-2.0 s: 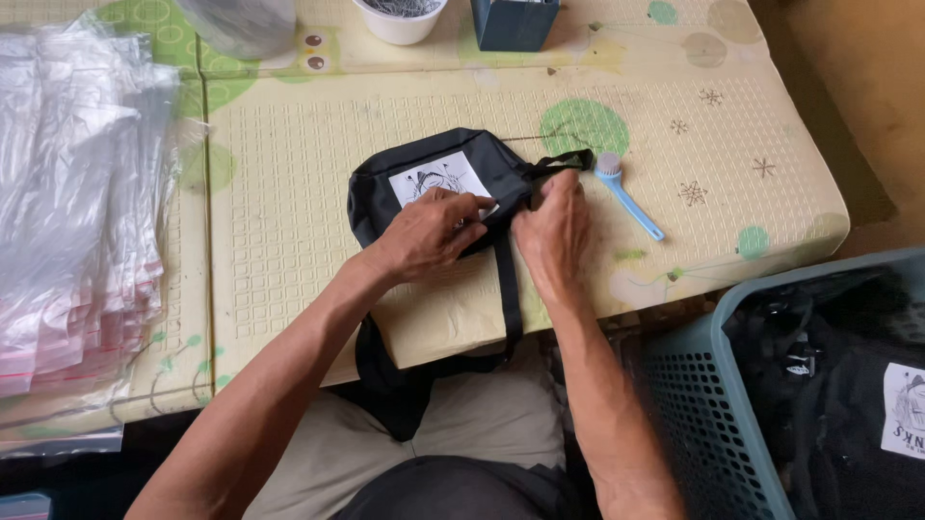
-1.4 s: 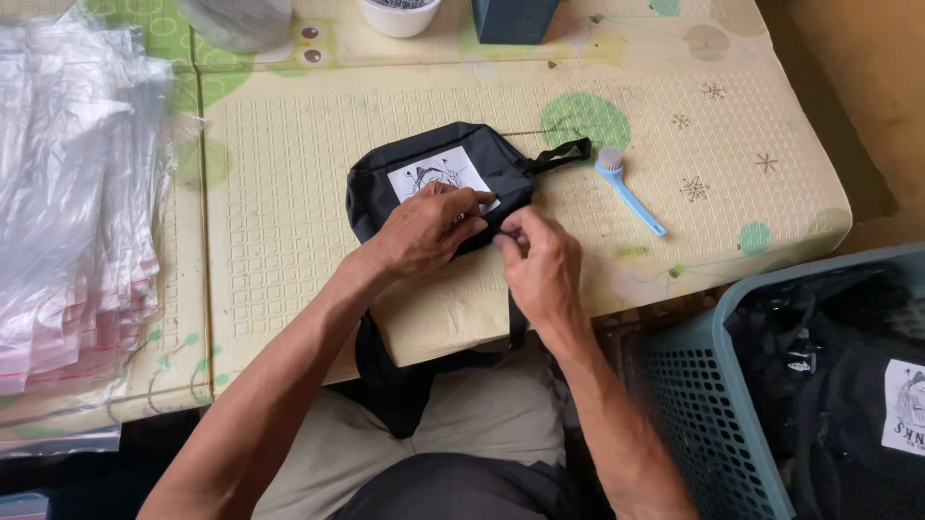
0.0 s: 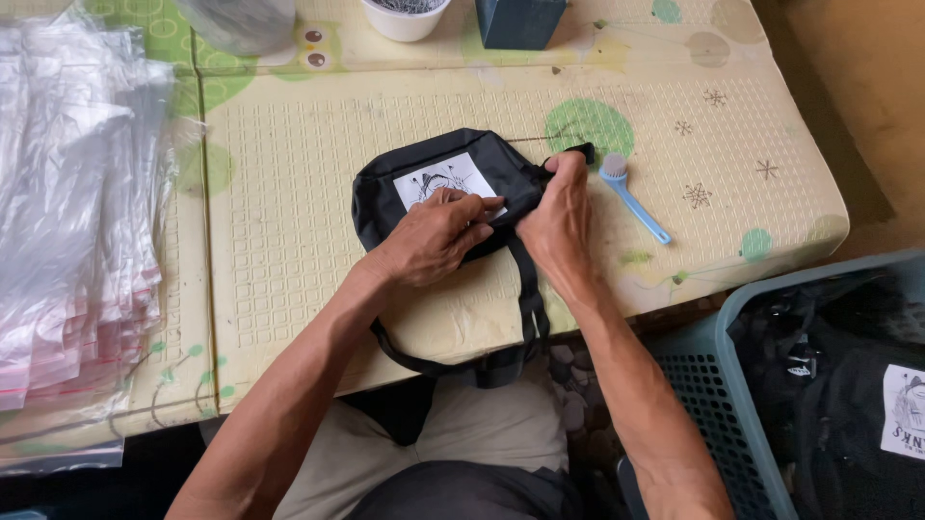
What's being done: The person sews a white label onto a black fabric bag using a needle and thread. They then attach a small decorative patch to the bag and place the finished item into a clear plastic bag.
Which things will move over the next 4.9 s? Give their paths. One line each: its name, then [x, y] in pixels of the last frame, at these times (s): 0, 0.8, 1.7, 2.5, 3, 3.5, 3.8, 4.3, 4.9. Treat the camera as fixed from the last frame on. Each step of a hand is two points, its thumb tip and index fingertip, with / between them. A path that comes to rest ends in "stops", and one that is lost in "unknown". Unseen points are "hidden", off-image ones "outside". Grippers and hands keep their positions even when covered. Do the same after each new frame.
right hand: [525, 208]/[553, 168] [514, 230]/[526, 216] [512, 235]/[512, 236] [516, 246]/[524, 239] [510, 234]/[523, 224] [531, 221]/[532, 219] [512, 238]/[516, 230] [524, 234]/[517, 230] [542, 224]/[550, 207]

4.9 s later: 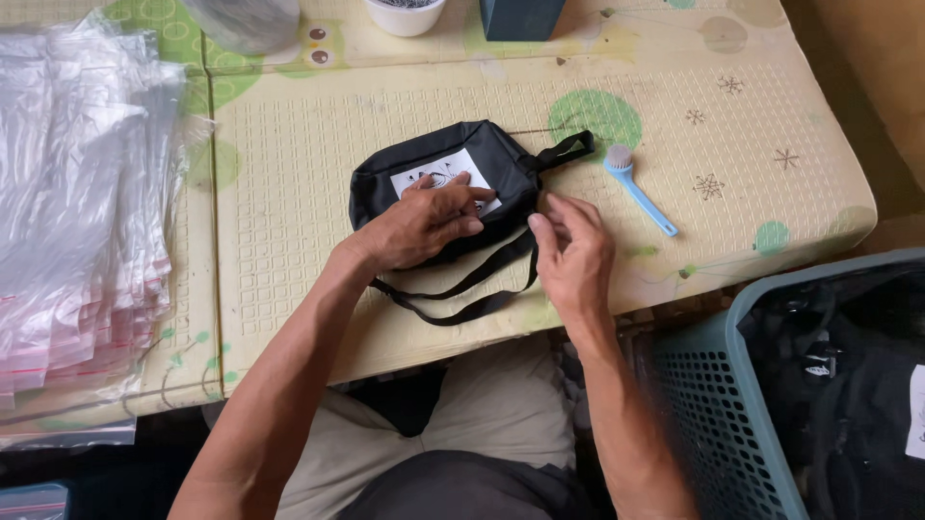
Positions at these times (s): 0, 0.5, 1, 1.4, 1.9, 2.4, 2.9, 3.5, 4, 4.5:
left hand: [487, 228]/[475, 229] [486, 229]/[474, 230] [490, 232]/[479, 233] [489, 244]/[475, 240] [503, 243]/[489, 240] [500, 230]/[487, 227] [499, 232]/[487, 228] [498, 236]/[487, 231] [498, 241]/[486, 236] [502, 254]/[486, 237]
right hand: [538, 216]/[547, 199] [517, 238]/[549, 232] [520, 221]/[522, 218] [521, 177]/[559, 159] [515, 193]/[537, 156] [537, 228]/[555, 211] [537, 220]/[558, 201] [514, 250]/[557, 199] [534, 246]/[563, 206] [564, 245]/[579, 234]

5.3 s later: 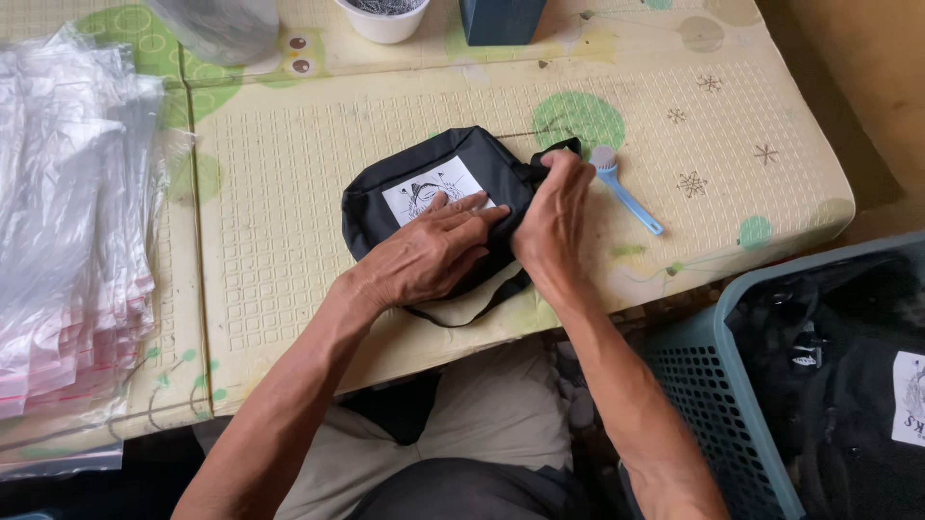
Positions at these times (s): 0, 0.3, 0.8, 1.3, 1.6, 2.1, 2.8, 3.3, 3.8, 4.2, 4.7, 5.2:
left hand: [490, 252]/[480, 246] [487, 246]/[476, 240] [482, 248]/[470, 242] [482, 244]/[473, 236] [486, 249]/[481, 248] [483, 242]/[476, 238] [485, 244]/[476, 238] [480, 243]/[471, 234] [473, 255]/[468, 235] [476, 261]/[472, 239] [469, 249]/[464, 239] [470, 242]/[471, 236]
right hand: [513, 210]/[548, 165] [504, 203]/[541, 159] [524, 227]/[530, 220] [513, 226]/[518, 221] [484, 188]/[508, 131] [525, 215]/[544, 132] [526, 206]/[534, 204] [503, 234]/[521, 203] [518, 205]/[523, 201] [511, 222]/[509, 217] [521, 200]/[544, 199] [460, 259]/[466, 261]

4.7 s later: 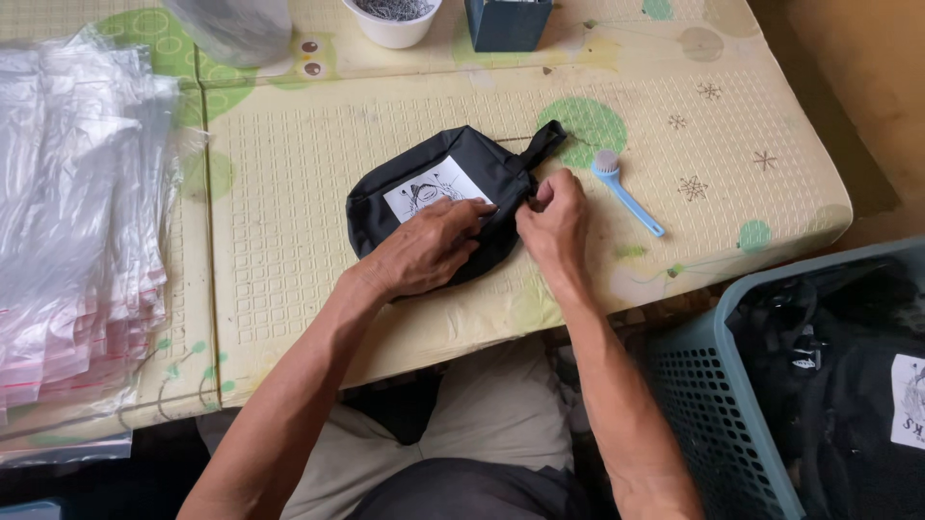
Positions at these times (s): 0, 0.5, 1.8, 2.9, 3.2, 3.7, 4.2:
left hand: [475, 248]/[470, 237] [476, 240]/[477, 234] [487, 262]/[473, 242] [489, 237]/[486, 221] stops
right hand: [526, 201]/[548, 200] [466, 256]/[472, 259] [498, 249]/[507, 249] [531, 221]/[549, 201] [534, 221]/[543, 203] [523, 214]/[530, 200] [520, 214]/[546, 198]

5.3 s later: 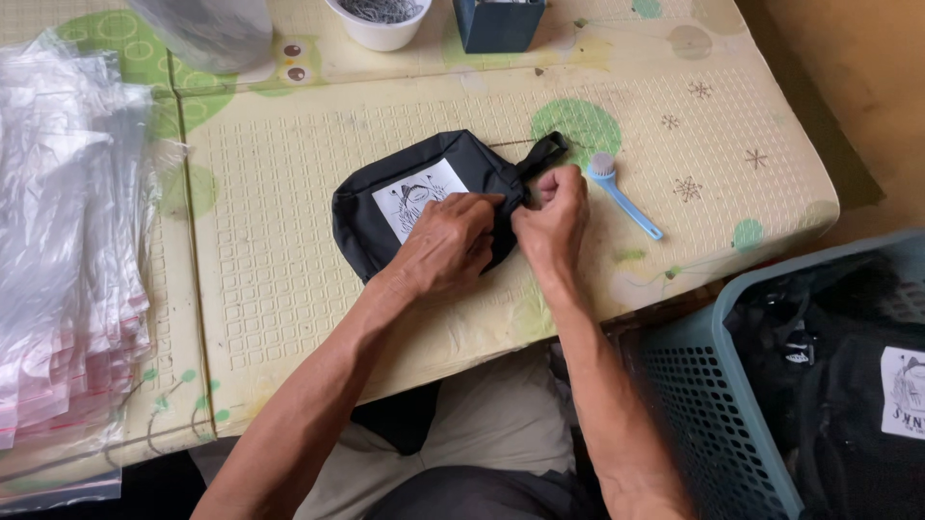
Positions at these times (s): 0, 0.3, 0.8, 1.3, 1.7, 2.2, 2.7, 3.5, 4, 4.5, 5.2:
right hand: [522, 196]/[546, 188] [528, 203]/[531, 202] [504, 232]/[515, 229] [516, 234]/[538, 220] [519, 232]/[530, 226] [528, 237]/[530, 232] [528, 221]/[528, 215] [517, 214]/[521, 218] [511, 222]/[518, 221] [511, 229]/[516, 233] [510, 222]/[511, 225]

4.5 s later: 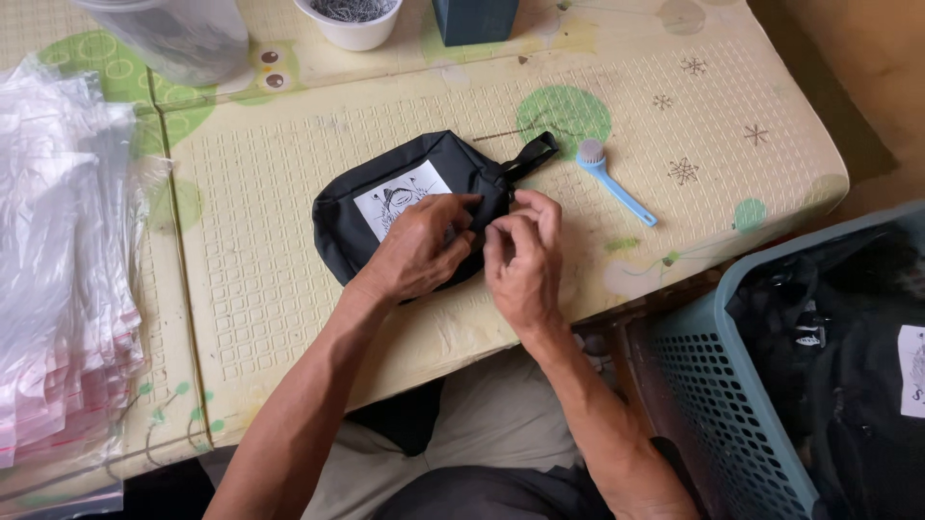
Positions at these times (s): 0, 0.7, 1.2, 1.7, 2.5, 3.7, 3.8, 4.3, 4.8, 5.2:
black fabric bag with white label: [409, 208] [407, 207] [403, 208] [401, 211] [401, 212] [400, 212] [397, 213] [399, 211] [397, 214] [389, 213]
left hand: [471, 239]/[467, 230] [473, 240]/[459, 232] [466, 241]/[455, 236] [468, 239]/[459, 234] [464, 232]/[460, 235] [475, 242]/[462, 240] [473, 244]/[463, 241] [472, 244]/[465, 234] [472, 243]/[462, 236] [475, 233]/[442, 226]
right hand: [492, 225]/[498, 228] [490, 218]/[491, 221] [500, 206]/[506, 214] [495, 217]/[503, 222] [483, 236]/[498, 228] [502, 232]/[504, 229] [501, 232]/[503, 232] [533, 215]/[524, 213] [474, 129]/[470, 128] [354, 35]/outside

